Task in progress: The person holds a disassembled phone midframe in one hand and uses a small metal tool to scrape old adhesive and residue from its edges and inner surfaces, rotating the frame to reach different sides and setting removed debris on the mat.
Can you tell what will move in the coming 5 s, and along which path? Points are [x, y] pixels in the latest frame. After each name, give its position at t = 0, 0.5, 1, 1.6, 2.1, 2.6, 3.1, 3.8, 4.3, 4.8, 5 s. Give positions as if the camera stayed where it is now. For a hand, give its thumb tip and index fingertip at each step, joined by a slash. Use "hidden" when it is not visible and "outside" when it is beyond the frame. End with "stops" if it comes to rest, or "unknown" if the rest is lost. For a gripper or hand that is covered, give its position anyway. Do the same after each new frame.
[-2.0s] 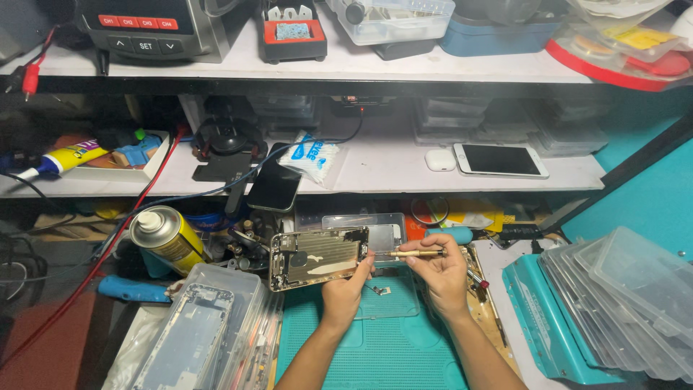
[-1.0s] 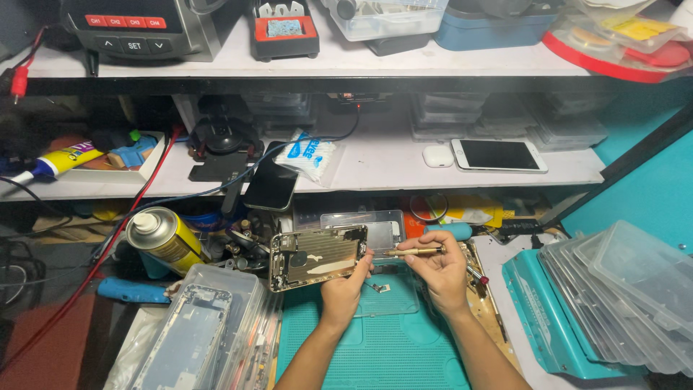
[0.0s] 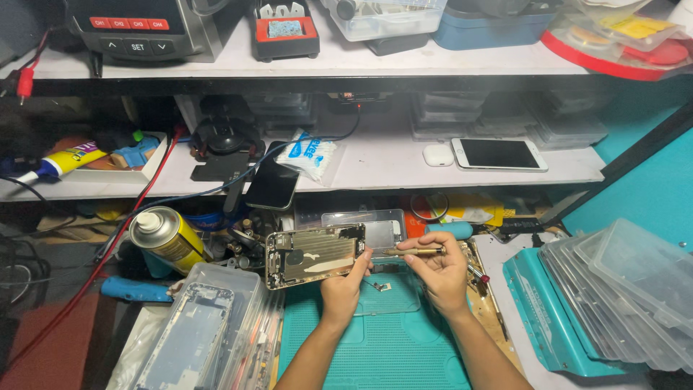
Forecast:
gold phone midframe: [315, 255] [313, 255] [311, 256] [323, 255] [327, 259] [330, 262] [336, 268] [337, 271] [333, 255] [329, 253] [326, 254]
gold precision screwdriver: [410, 251] [409, 251] [406, 250] [405, 252] [405, 254] [405, 254] [403, 255] [402, 254] [398, 254] stops
right hand: [411, 258]/[423, 242] [409, 257]/[421, 241] [406, 255]/[416, 243] [404, 258]/[417, 247] [403, 258]/[415, 249] [402, 259]/[413, 250] [399, 255]/[405, 250] [396, 252]/[398, 246] [394, 257]/[399, 250] stops

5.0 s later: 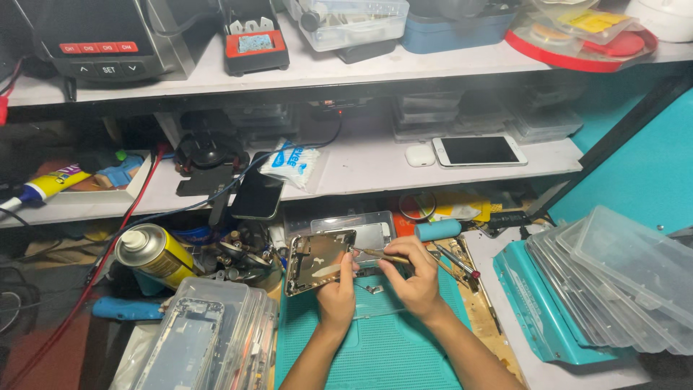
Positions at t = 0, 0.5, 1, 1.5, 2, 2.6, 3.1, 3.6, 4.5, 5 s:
gold phone midframe: [319, 261] [326, 263] [325, 264] [329, 267] [299, 267] stops
gold precision screwdriver: [387, 257] [389, 257] [389, 257] [392, 254] [381, 259] [370, 269] [369, 271] [369, 270] [378, 255] [368, 259]
left hand: [348, 256]/[356, 251] [352, 258]/[361, 254] [352, 258]/[360, 257] [350, 254]/[355, 248] [307, 249]/[304, 233] [308, 247]/[309, 232] [308, 247]/[309, 231] [309, 246]/[310, 231] [310, 247]/[316, 243] [311, 248]/[321, 248]
right hand: [383, 262]/[390, 252] [387, 256]/[391, 255] [386, 259]/[387, 255] [386, 255]/[391, 251] [375, 264]/[377, 257] [360, 268]/[360, 267] [357, 273]/[358, 270] [358, 273]/[360, 271] [375, 254]/[374, 254] [362, 262]/[361, 270]

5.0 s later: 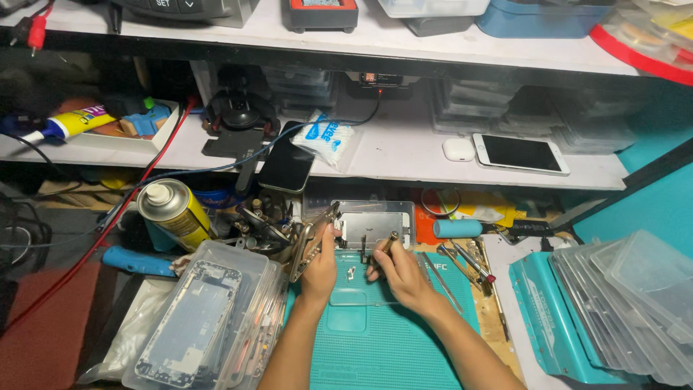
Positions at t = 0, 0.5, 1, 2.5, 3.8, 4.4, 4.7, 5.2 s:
gold phone midframe: [313, 241] [314, 238] [312, 240] [323, 263] [305, 257] [305, 258] [307, 258] [310, 259]
gold precision screwdriver: [384, 248] [377, 253] [373, 254] [405, 238] [384, 251] [400, 252] stops
left hand: [329, 229]/[338, 231] [329, 226]/[337, 229] [329, 228]/[340, 228] [377, 253]/[373, 226] [360, 244]/[351, 216] [361, 245]/[351, 216] [363, 246]/[355, 218] [365, 246]/[357, 217]
right hand: [378, 251]/[375, 258] [365, 258]/[365, 251] [362, 259]/[361, 254] [414, 232]/[406, 234] [377, 256]/[380, 256] [397, 256]/[394, 247] stops

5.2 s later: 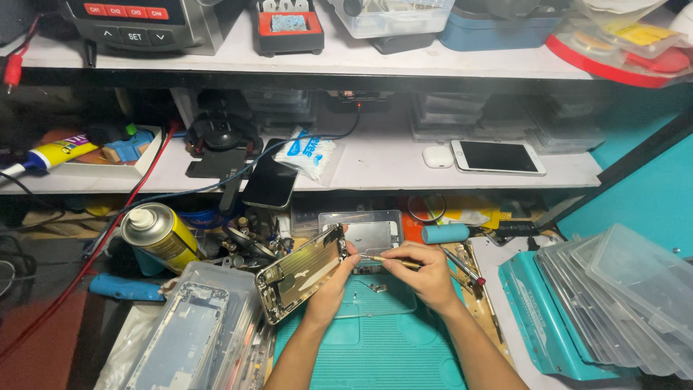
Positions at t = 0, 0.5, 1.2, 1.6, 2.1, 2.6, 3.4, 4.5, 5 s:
gold phone midframe: [302, 274] [303, 274] [306, 273] [315, 279] [318, 279] [328, 283] [331, 275] [332, 263] [288, 268]
gold precision screwdriver: [394, 261] [394, 261] [388, 262] [391, 262] [391, 262] [392, 264] [391, 262] [389, 262] [370, 267]
left hand: [356, 258]/[346, 230] [356, 259]/[347, 230] [354, 257]/[353, 233] [360, 258]/[367, 263] [359, 259]/[361, 240] [357, 258]/[361, 267] [355, 258]/[362, 261] [354, 255]/[360, 256] [301, 239]/[300, 219]
right hand: [388, 265]/[385, 256] [389, 264]/[386, 256] [387, 265]/[386, 254] [388, 265]/[387, 254] [387, 265]/[386, 254] [384, 261]/[383, 252] [381, 265]/[385, 249] [379, 260]/[381, 249] [361, 269]/[361, 261]

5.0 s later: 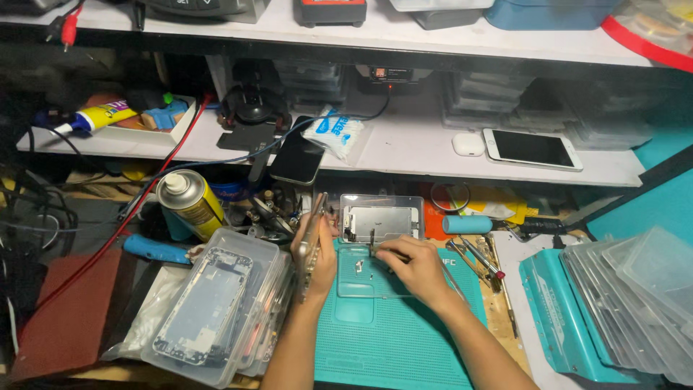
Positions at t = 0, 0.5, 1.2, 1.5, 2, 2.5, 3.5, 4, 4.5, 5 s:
gold precision screwdriver: [390, 252] [379, 257] hidden hidden hidden [392, 258] [386, 245] [358, 235] [378, 227] [373, 237]
left hand: [323, 219]/[324, 200] [328, 217]/[329, 197] [330, 217]/[336, 211] [330, 218]/[337, 213] [331, 217]/[338, 212] [333, 219]/[339, 211] [337, 219]/[346, 212] stops
right hand: [380, 254]/[381, 246] [369, 260]/[369, 254] [360, 259]/[359, 252] [361, 259]/[359, 252] [360, 260]/[358, 253] [386, 264]/[388, 265] [377, 251]/[370, 246] [353, 237]/[355, 242] [374, 226]/[370, 238] [367, 238]/[364, 248]

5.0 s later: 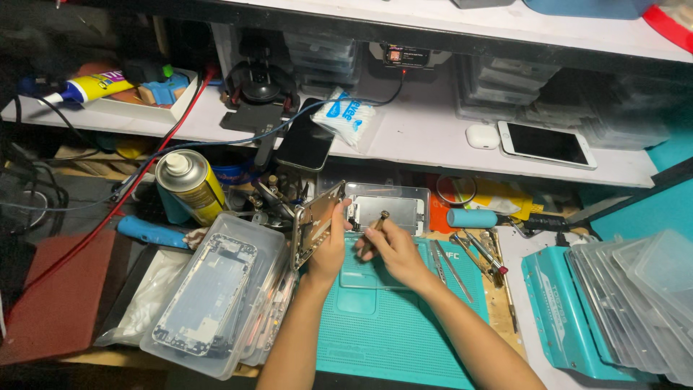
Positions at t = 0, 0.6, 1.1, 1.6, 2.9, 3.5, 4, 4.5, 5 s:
gold phone midframe: [317, 224] [319, 223] [317, 223] [319, 223] [324, 225] [335, 236] [332, 240] stops
gold precision screwdriver: [376, 227] [380, 232] [380, 224] [367, 223] [399, 220] [427, 218] [424, 221] stops
left hand: [340, 207]/[349, 201] [341, 206]/[352, 201] [340, 207]/[351, 201] [342, 207]/[352, 200] [349, 208]/[356, 203] [385, 234]/[386, 225] [385, 235]/[383, 230] [380, 232]/[381, 231] [379, 230]/[380, 231]
right hand: [370, 228]/[367, 238] [383, 244]/[394, 250] [377, 226]/[374, 241] [369, 228]/[376, 243] [398, 218]/[392, 221] [441, 213]/[429, 211] [437, 215]/[424, 215] stops

